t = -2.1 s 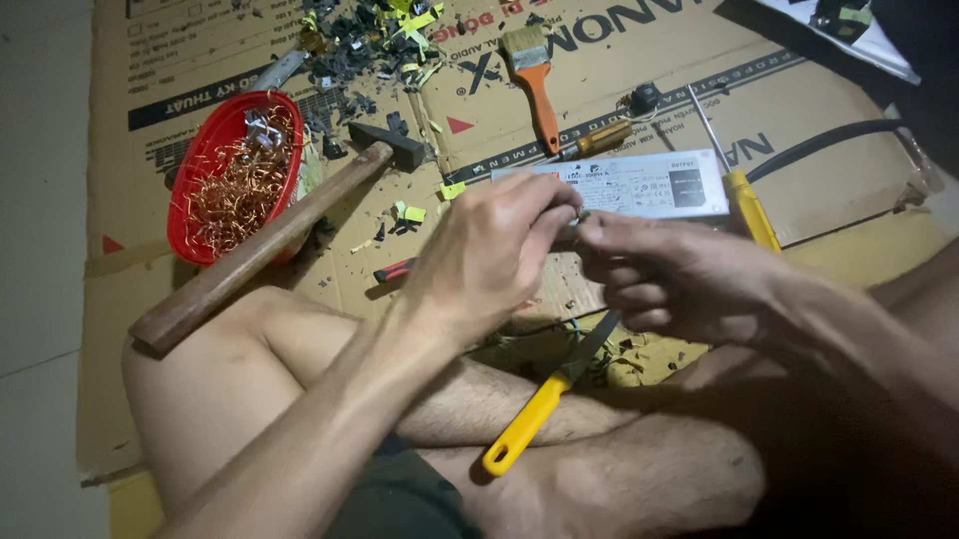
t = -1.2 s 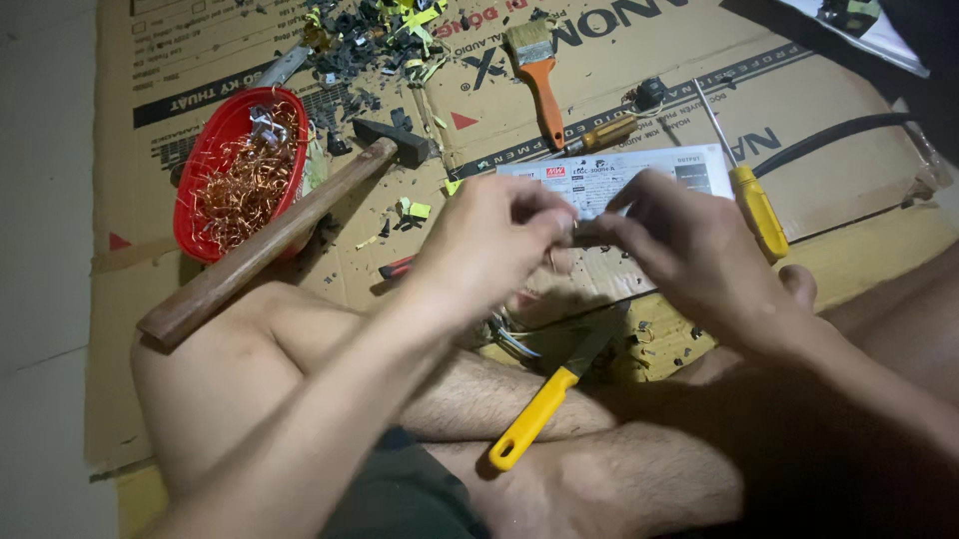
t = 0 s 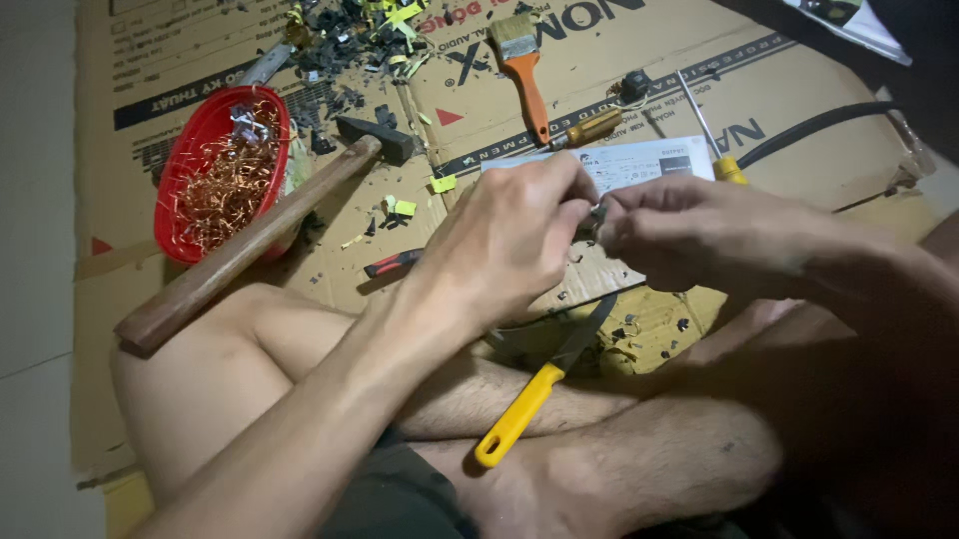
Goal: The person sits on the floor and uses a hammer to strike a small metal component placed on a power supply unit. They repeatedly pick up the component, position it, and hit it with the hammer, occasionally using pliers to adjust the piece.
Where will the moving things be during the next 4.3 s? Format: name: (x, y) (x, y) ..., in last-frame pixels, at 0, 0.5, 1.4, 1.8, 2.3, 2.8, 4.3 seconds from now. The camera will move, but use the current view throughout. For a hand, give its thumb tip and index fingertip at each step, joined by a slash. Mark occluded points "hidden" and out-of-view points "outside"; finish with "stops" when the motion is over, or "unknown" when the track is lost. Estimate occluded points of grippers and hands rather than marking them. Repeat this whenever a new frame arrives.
small copper-wound ring coil: (593, 222) (575, 238) (558, 228) hidden hidden hidden (585, 136)
left hand: (582, 208)/(583, 212) (549, 239)/(554, 228) (545, 253)/(546, 262) (269, 121)/(283, 122) (212, 160)/(219, 156) (263, 164)/(230, 150) (556, 156)/(571, 144)
right hand: (609, 232)/(623, 257) (593, 239)/(592, 270) (565, 224)/(560, 237) (518, 167)/(510, 199) (613, 221)/(614, 244) (586, 237)/(586, 261) (606, 136)/(607, 163)

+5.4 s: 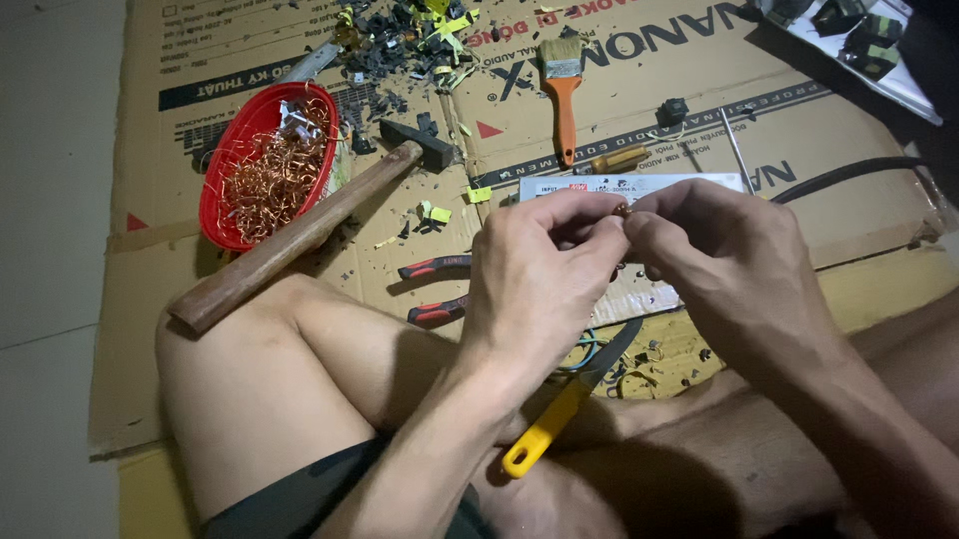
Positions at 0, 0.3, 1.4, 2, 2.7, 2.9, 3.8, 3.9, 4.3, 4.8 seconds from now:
small copper-wound ring coil: (622, 214) (624, 222) (664, 231) (649, 228) (642, 260) (636, 256) (652, 286) (644, 277) (635, 271) (644, 258)
left hand: (613, 227)/(631, 212) (611, 237)/(630, 231) (637, 233)/(652, 221) (636, 243)/(621, 242) (635, 273)/(625, 272) (622, 266)/(608, 234) (641, 282)/(628, 285) (628, 270)/(618, 275) (620, 252)/(622, 265) (623, 225)/(626, 255)
right hand: (633, 222)/(626, 241) (633, 235)/(629, 255) (672, 209)/(670, 238) (657, 217)/(669, 266) (647, 262)/(631, 281) (640, 260)/(644, 284) (647, 280)/(644, 314) (654, 279)/(643, 304) (636, 280)/(631, 306) (645, 274)/(661, 293)

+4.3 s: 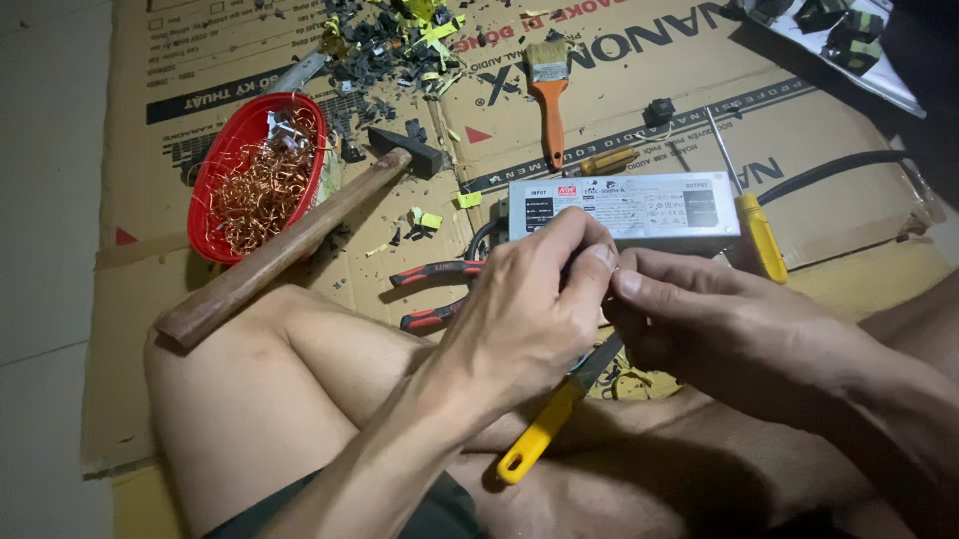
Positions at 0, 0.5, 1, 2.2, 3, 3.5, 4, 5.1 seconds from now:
small copper-wound ring coil: (614, 269) (624, 257) (634, 232) (645, 248) (621, 253) (624, 243) (632, 222) (636, 246)
left hand: (597, 252)/(601, 265) (599, 225)/(605, 254) (616, 211)/(624, 216) (609, 251)/(626, 252) (611, 251)/(630, 237) (619, 229)/(630, 220) (611, 224)/(617, 227) (600, 243)/(618, 242)
right hand: (616, 279)/(613, 305) (627, 272)/(643, 291) (646, 232)/(619, 257) (663, 243)/(681, 278) (633, 262)/(654, 307) (640, 253)/(619, 307) (642, 256)/(626, 236) (646, 244)/(651, 282)

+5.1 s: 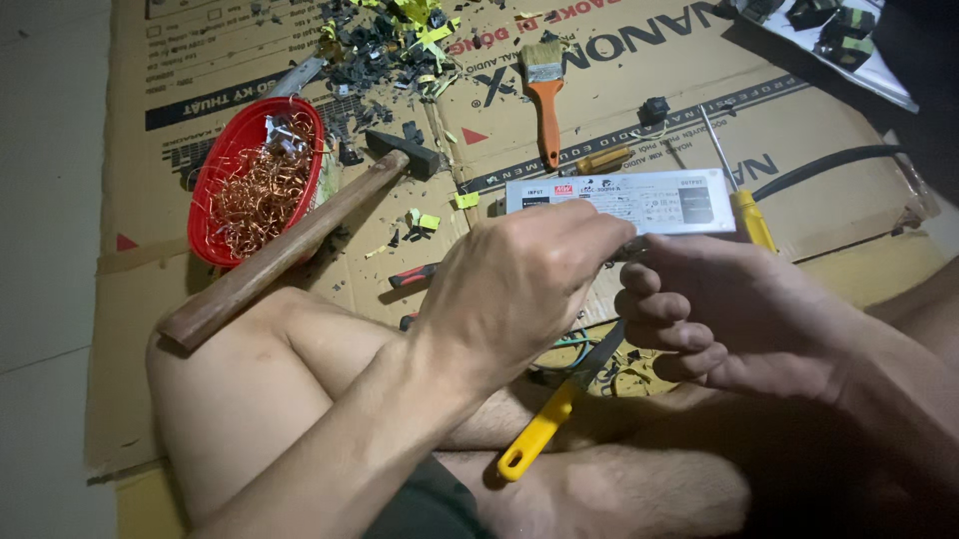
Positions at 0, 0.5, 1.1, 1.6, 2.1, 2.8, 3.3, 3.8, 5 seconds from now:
small copper-wound ring coil: (635, 246) (640, 247) (622, 252) (648, 247) (624, 255) (608, 281) hidden hidden hidden
left hand: (599, 243)/(617, 242) (599, 249)/(625, 242) (616, 250)/(622, 259) (633, 249)/(641, 266) (596, 265)/(603, 260) (607, 270)/(614, 264) (562, 232)/(566, 223) (242, 134)/(240, 129) (276, 191)/(280, 177)
right hand: (645, 244)/(651, 281) (659, 255)/(656, 265) (615, 273)/(619, 297) (684, 222)/(684, 219) (648, 250)/(669, 274) (610, 281)/(600, 307) (652, 179)/(605, 219) (632, 236)/(622, 258) (627, 252)/(624, 274)

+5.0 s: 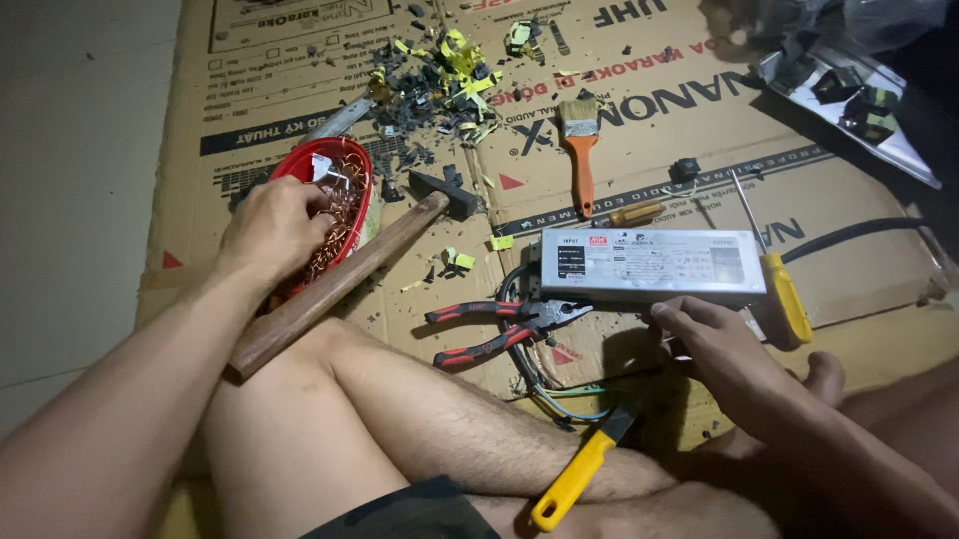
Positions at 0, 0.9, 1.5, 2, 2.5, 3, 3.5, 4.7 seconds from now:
black inductor with copper winding: (683, 171) hidden hidden (686, 188) (658, 262) (668, 255) (650, 262) (650, 267)
left hand: (322, 222)/(325, 209) (509, 319)/(497, 327) (510, 318)/(499, 326) (512, 328)/(503, 334) (512, 331)/(504, 338) (509, 337)/(499, 346) (512, 338)/(502, 346) (509, 326)/(498, 328)
right hand: (657, 305)/(653, 326) (683, 201)/(666, 171) (689, 187)/(674, 183) (679, 201)/(682, 182) (677, 291)/(692, 257) (667, 272)/(679, 246) (668, 261)/(674, 252) (789, 290)/(767, 241)

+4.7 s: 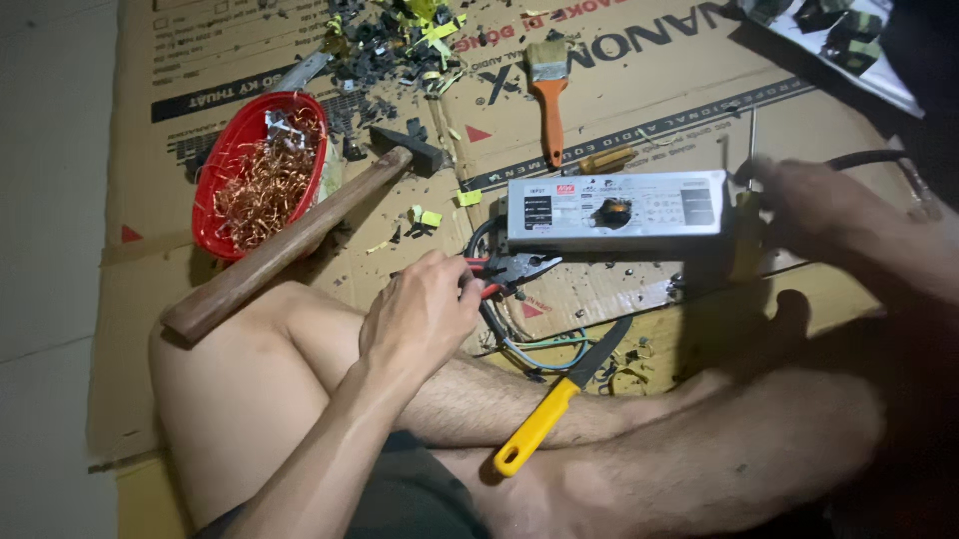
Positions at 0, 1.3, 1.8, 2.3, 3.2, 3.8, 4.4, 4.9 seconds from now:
wooden-handled hammer: (300, 229) (300, 229) (300, 229) (300, 229) (295, 236) (401, 299) (446, 323) (445, 323)
yellow-handled knife: (563, 392) (563, 392) (560, 358) (471, 279) (420, 245) (391, 226) stops
red and black pliers: (485, 275) (453, 240) (438, 247) stops
wooden-handled screwdriver: (583, 163) (583, 163) (583, 163) (583, 163) (583, 163) (627, 134) (742, 118) (708, 140)
left hand: (474, 281)/(466, 284) (450, 258)/(444, 248) (568, 381)/(553, 376) (464, 249)/(491, 270) (389, 199)/(381, 186) (447, 222)/(428, 240) (473, 241)/(467, 256) (471, 243)/(465, 254)
right hand: (765, 233)/(744, 183) (553, 369)/(566, 350) (638, 326)/(598, 312) (623, 348)/(591, 323) (608, 194)/(618, 191) (647, 96)/(646, 129) (747, 103)/(748, 103) (700, 151)/(705, 130)

